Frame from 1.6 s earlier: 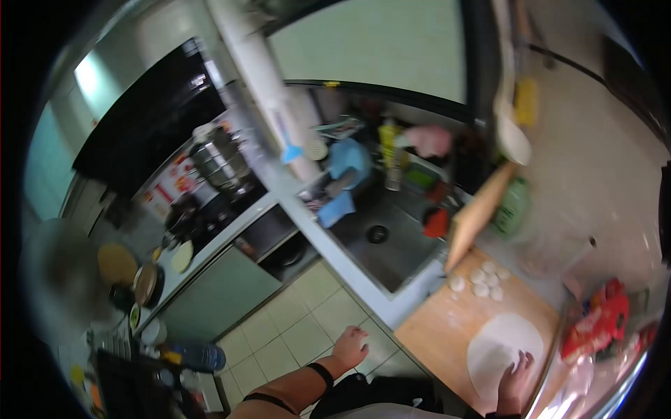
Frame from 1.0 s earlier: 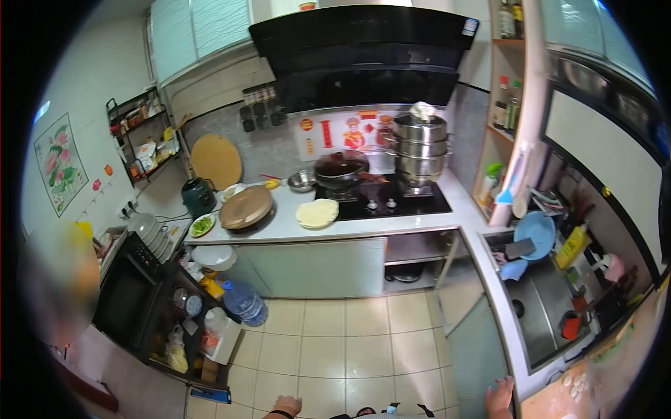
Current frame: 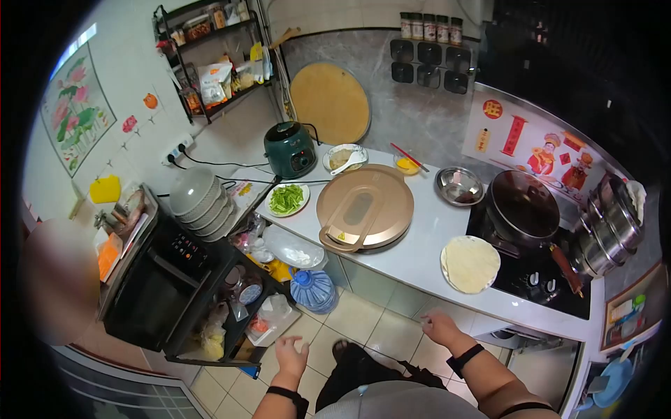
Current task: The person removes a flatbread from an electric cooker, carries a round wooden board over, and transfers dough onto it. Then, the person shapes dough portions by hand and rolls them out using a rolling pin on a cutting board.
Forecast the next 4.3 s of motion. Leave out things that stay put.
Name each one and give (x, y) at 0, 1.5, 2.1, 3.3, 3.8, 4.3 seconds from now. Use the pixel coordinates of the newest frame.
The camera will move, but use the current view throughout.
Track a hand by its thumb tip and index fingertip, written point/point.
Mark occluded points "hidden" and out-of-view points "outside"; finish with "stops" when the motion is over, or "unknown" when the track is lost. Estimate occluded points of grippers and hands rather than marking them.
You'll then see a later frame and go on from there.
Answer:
bronze electric cooker lid: (365, 206) (382, 136) (398, 134) (398, 135) (397, 137) (363, 182)
left hand: (306, 346)/(299, 340) (361, 94)/(362, 89) (372, 81)/(374, 75) (370, 83)/(372, 77) (366, 87)/(369, 80) (321, 182)/(330, 173)
right hand: (423, 326)/(423, 320) (400, 218)/(406, 216) (390, 219)/(397, 220) (362, 225)/(363, 221) (365, 217)/(365, 212) (402, 337)/(403, 335)

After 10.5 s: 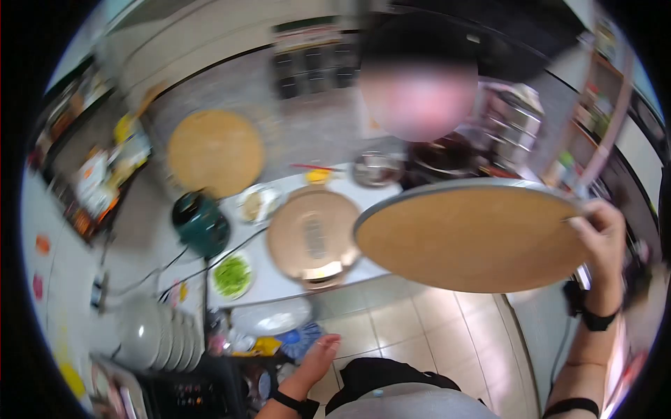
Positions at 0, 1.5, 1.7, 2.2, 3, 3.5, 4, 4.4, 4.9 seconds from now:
round wooden board with metal rim: (474, 237) (587, 319) (586, 319) (571, 313) (571, 302) (566, 300) (590, 303) stops
large thin dough sheet: hidden (615, 369) (615, 369) (615, 369) (615, 369) (614, 370) (613, 370) (612, 371) (631, 355)
left hand: (336, 346)/(338, 339) (576, 285)/(573, 290) (576, 284)/(572, 291) (574, 309)/(567, 315) (572, 309)/(564, 313) (563, 315)/(556, 316) (611, 360)/(608, 358) (609, 362)/(608, 359) (632, 343)/(631, 342)
right hand: (574, 222)/(577, 221) (599, 356)/(598, 353) (600, 352)/(598, 351) (607, 389)/(605, 390) (607, 398)/(606, 399) (608, 391)/(606, 395) (610, 389)/(608, 393) (612, 387)/(612, 388) unknown

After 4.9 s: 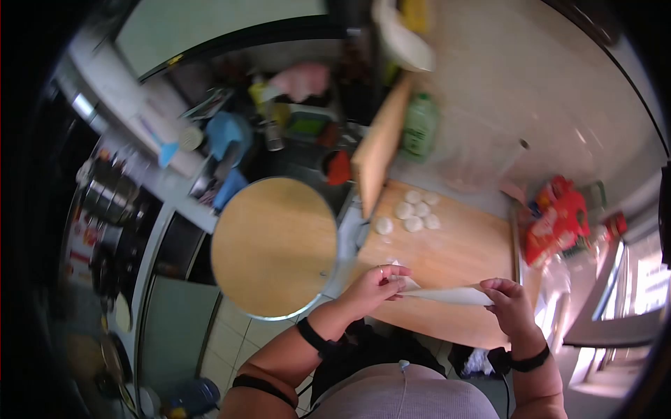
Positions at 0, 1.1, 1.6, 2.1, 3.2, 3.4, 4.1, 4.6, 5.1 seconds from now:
large thin dough sheet: (446, 294) (266, 235) stops
steel rolling pin: (516, 246) (516, 246) (516, 246) (516, 246) (515, 264) (512, 275) stops
pair of dough portions: (423, 223) (423, 223) (423, 223) (423, 223) (431, 221) (433, 246) (435, 250) (434, 250) (429, 258)
left hand: (404, 282)/(410, 273) (270, 266)/(263, 254) (279, 278)/(270, 262) (404, 259)/(406, 244) (431, 231)/(437, 219) (433, 255)/(440, 242) (432, 261)/(433, 246) (434, 251)/(431, 243) (430, 262)/(426, 247)
right hand: (486, 290)/(482, 287) (367, 288)/(364, 285) (427, 312)/(424, 310) (507, 300)/(518, 286) (523, 295)/(536, 280) (569, 245)/(570, 243) (546, 238)/(546, 238) (537, 234)/(538, 234) (562, 236)/(561, 233)

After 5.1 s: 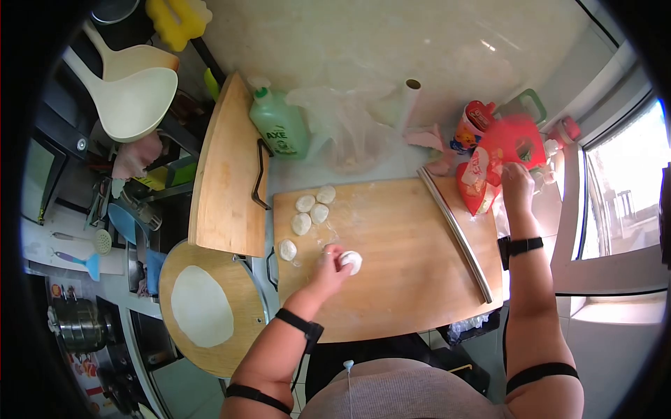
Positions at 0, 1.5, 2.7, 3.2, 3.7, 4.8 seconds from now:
steel rolling pin: (457, 234) (455, 258) (451, 257) (452, 258) (452, 259) (455, 246)
pair of dough portions: (350, 262) hidden (383, 281) (371, 282) hidden (381, 283)
left hand: (352, 267)/(343, 251) (388, 263)/(383, 240) (379, 277)/(369, 264) (364, 283)/(366, 258) (368, 245)/(366, 225) (376, 263)/(371, 251)
right hand: (502, 172)/(500, 168) (466, 282)/(469, 268) (461, 281)/(466, 267) (461, 279)/(466, 266) (462, 280)/(467, 266) (466, 270)/(472, 260)

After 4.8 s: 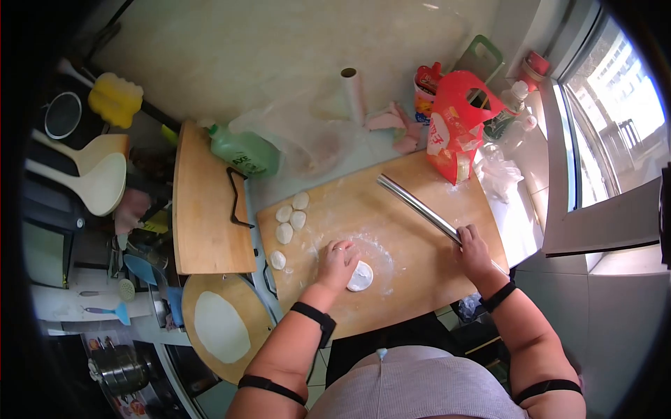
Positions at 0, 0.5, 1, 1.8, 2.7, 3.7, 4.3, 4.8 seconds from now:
steel rolling pin: (438, 222) (410, 281) (385, 278) (384, 280) (387, 287) (380, 266) (383, 254) (387, 272)
pair of dough portions: (359, 275) (355, 275) (363, 259) stops
left hand: (359, 256)/(352, 245) (351, 271)/(344, 265) (344, 291)/(332, 267) (352, 303)/(337, 274) (359, 283)/(351, 272) (314, 228)/(314, 212) (357, 244)/(345, 218) (369, 285)/(351, 254)
right hand: (455, 244)/(459, 232) (430, 282)/(423, 275) (397, 283)/(392, 257) (402, 283)/(401, 249) (411, 294)/(409, 281) (407, 271)/(398, 259) (397, 249)/(405, 220) (409, 289)/(414, 254)

